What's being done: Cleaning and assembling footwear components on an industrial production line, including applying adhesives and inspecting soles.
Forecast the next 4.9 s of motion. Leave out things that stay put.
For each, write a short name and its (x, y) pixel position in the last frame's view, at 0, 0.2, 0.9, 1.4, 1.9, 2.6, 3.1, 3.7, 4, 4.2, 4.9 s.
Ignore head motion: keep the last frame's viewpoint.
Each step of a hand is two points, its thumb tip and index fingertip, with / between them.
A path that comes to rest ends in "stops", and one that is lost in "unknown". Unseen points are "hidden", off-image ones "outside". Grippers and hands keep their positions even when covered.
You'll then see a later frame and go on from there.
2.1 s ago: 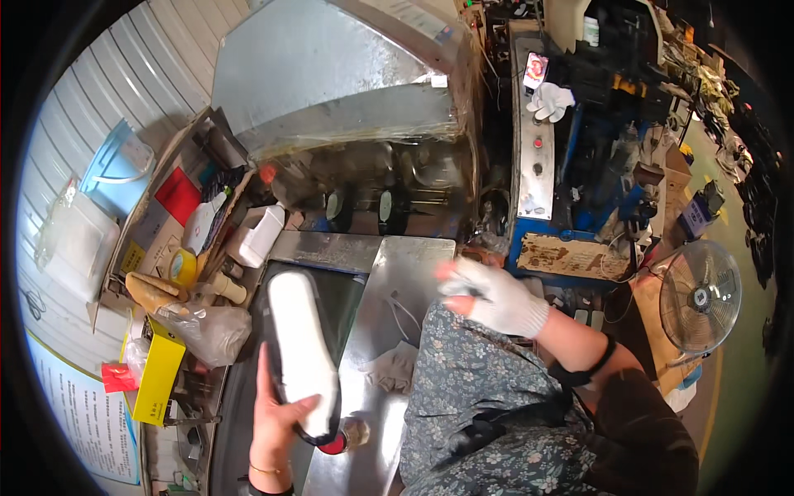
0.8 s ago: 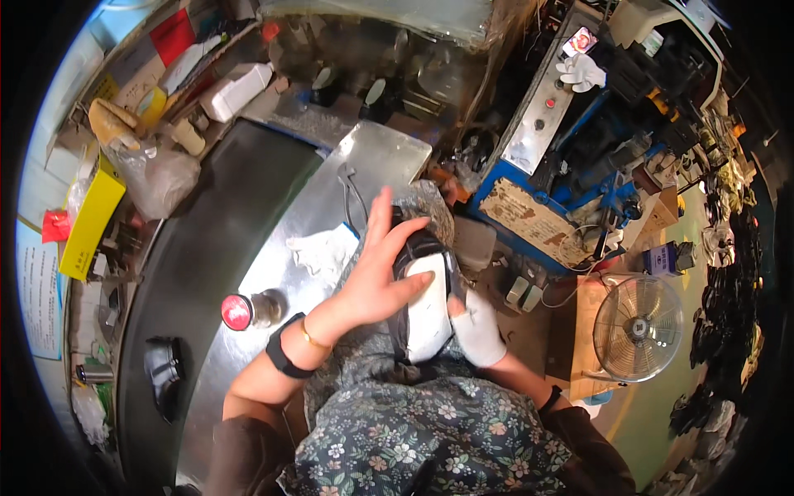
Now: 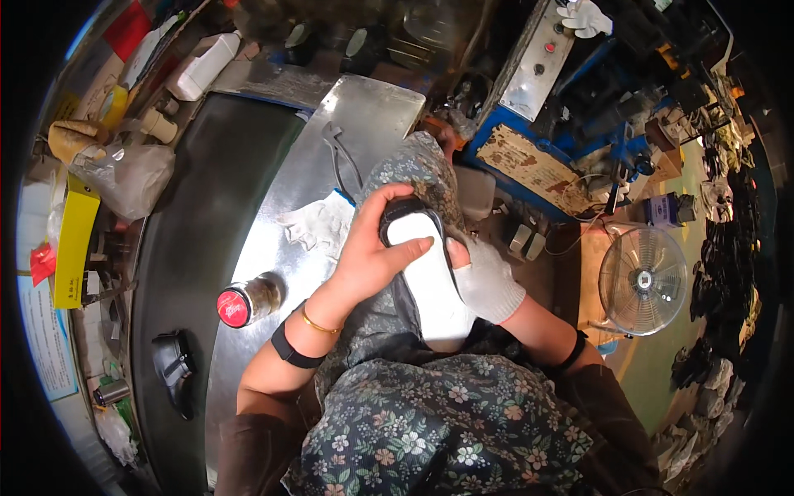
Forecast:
black shoe with white insole: (428, 273) (434, 262) (403, 270) (412, 279) (417, 279) (501, 280) (449, 77) (391, 42) stops
black shoe with white insole: (175, 370) (175, 370) (175, 370) (175, 370) (175, 370) (175, 370) (175, 370) (181, 343) (173, 324) (167, 313) (438, 296)
left hand: (425, 246)/(410, 198) (424, 227)/(408, 183) (376, 229)/(357, 207) (364, 180)/(406, 172) (430, 223)/(434, 193) (501, 356)/(536, 302) (315, 356)/(334, 346) (196, 377)/(184, 389) (197, 348)/(182, 357) (182, 354)/(185, 339) (360, 222)/(344, 177)
right hand: (439, 246)/(435, 230) (441, 233)/(442, 204) (416, 264)/(434, 208) (451, 265)/(451, 220) (434, 203)/(416, 192) (557, 272)/(512, 257) (485, 85)/(480, 74) (480, 151)/(476, 149) (517, 219)/(513, 217) (491, 163)/(489, 159) (446, 275)/(454, 233)

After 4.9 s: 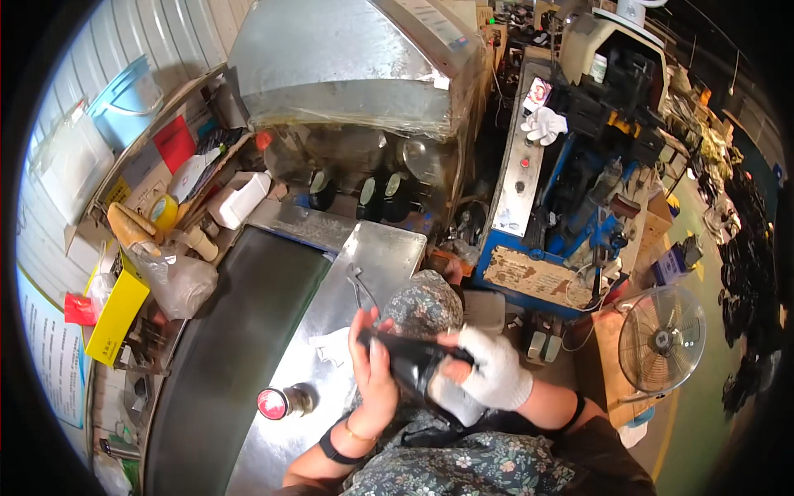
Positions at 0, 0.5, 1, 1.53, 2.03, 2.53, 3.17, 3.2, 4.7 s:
black shoe with white insole: (419, 370) (441, 367) (453, 369) (453, 365) (446, 378) (443, 374) (429, 371) (431, 370) (491, 360)
left hand: (377, 339)/(365, 309) (437, 365)/(399, 303) (444, 356)/(409, 310) (446, 336)/(429, 296) (439, 347)/(421, 318) (394, 330)/(405, 309) (389, 351)/(395, 338) (389, 344)/(396, 333) (510, 415)/(532, 355)
right hand: (440, 370)/(445, 342) (433, 346)/(432, 305) (431, 343)/(423, 316) (480, 351)/(472, 349) (449, 356)/(453, 345) (453, 375)/(448, 342) (436, 372)/(448, 334) (439, 373)/(452, 335) (558, 337)/(510, 315)

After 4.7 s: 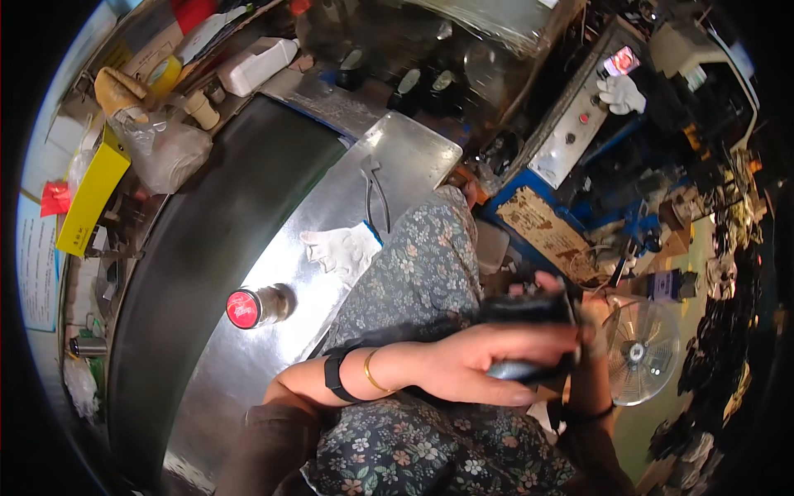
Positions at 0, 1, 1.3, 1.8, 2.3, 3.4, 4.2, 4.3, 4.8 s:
black shoe with white insole: (527, 332) (364, 77) stops
black shoe with white insole: hidden hidden hidden hidden hidden (144, 400) (156, 366) (159, 365) (142, 328)
glass jar of tea: (261, 305) (261, 305) (269, 297) (276, 290) (268, 289) (274, 292) (282, 286) stops
red jar lid: (243, 309) (243, 309) (252, 293) (259, 288) (254, 288) (259, 290) (265, 286) stops
left hand: (525, 402)/(567, 340) (292, 355)/(265, 344) (282, 307)/(269, 294) (286, 291)/(261, 280) (278, 293)/(263, 281) (305, 288)/(271, 276) (175, 357)/(166, 378) (181, 358)/(176, 376) (178, 374)/(177, 349)
right hand: (593, 328)/(544, 277) (412, 177)/(398, 159) (443, 343)/(453, 306) (423, 365)/(411, 327) (403, 350)/(380, 333) (425, 325)/(426, 308) (422, 330)/(418, 321) (415, 325)/(410, 318) (406, 303)/(399, 288)

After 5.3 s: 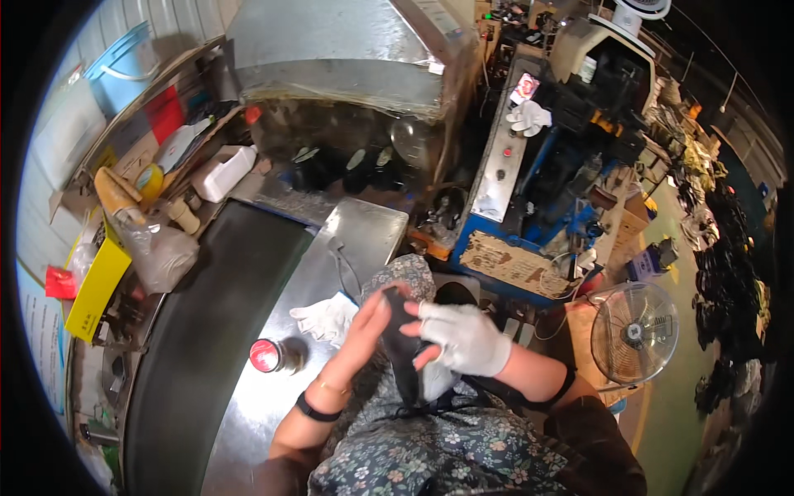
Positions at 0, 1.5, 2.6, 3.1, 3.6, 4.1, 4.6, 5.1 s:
black shoe with white insole: (413, 350) (415, 323) (384, 327) (380, 334) (376, 320) (389, 320) (323, 317) (307, 313)
metal lasting pliers: (344, 267) (344, 267) (344, 267) (344, 267) (344, 267) (344, 267) (341, 258) (335, 211)
left hand: (389, 306)/(401, 288) (417, 310)/(409, 283) (387, 342)/(368, 325) (378, 269)/(398, 277) (403, 292)/(410, 281) (423, 318)/(418, 279) (368, 326)/(338, 295) (372, 324)/(347, 290)
right hand: (419, 362)/(412, 331) (440, 343)/(441, 322) (403, 336)/(416, 307) (421, 322)/(428, 306) (407, 286)/(399, 286) (440, 272)/(414, 280) (340, 282)/(350, 271) (354, 221)/(357, 235)

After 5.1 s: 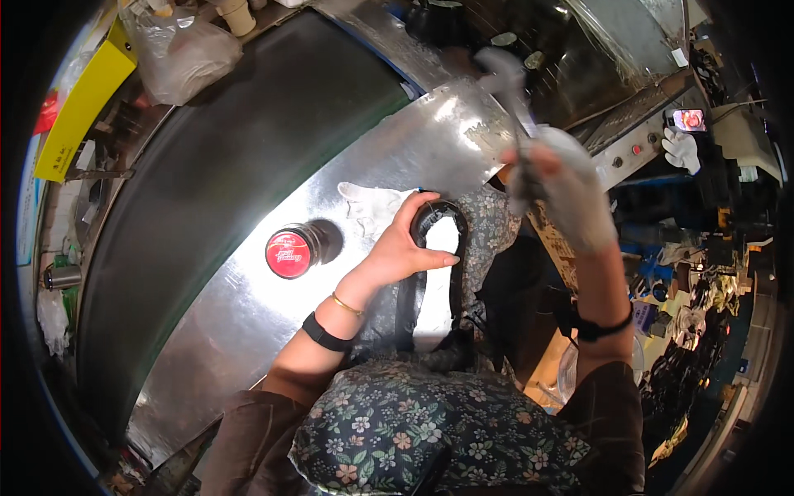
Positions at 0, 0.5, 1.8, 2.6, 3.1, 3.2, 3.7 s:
black shoe with white insole: (434, 275) (444, 291) (502, 334) (490, 64) (490, 64) (490, 64) hidden
glass jar of tea: (303, 247) (303, 247) (303, 247) (305, 249) (338, 267) (351, 264) (438, 269)
red jar lid: (288, 253) (288, 253) (288, 253) (294, 249) (389, 200) (433, 185) (481, 202)
metal lasting pliers: (512, 112) (492, 230) (440, 163) stops
left hand: (453, 263)/(440, 198) (460, 258)/(446, 191) (443, 338)/(460, 314) (341, 260)/(272, 229) (375, 295)/(330, 230) (381, 300)/(336, 231) (416, 300)/(405, 220)
right hand: (533, 146)/(518, 162) (489, 265)/(492, 259) (543, 316)/(539, 308) (434, 131)/(449, 103) (408, 181)/(389, 174) (449, 162)/(422, 163) (449, 202)/(431, 204)

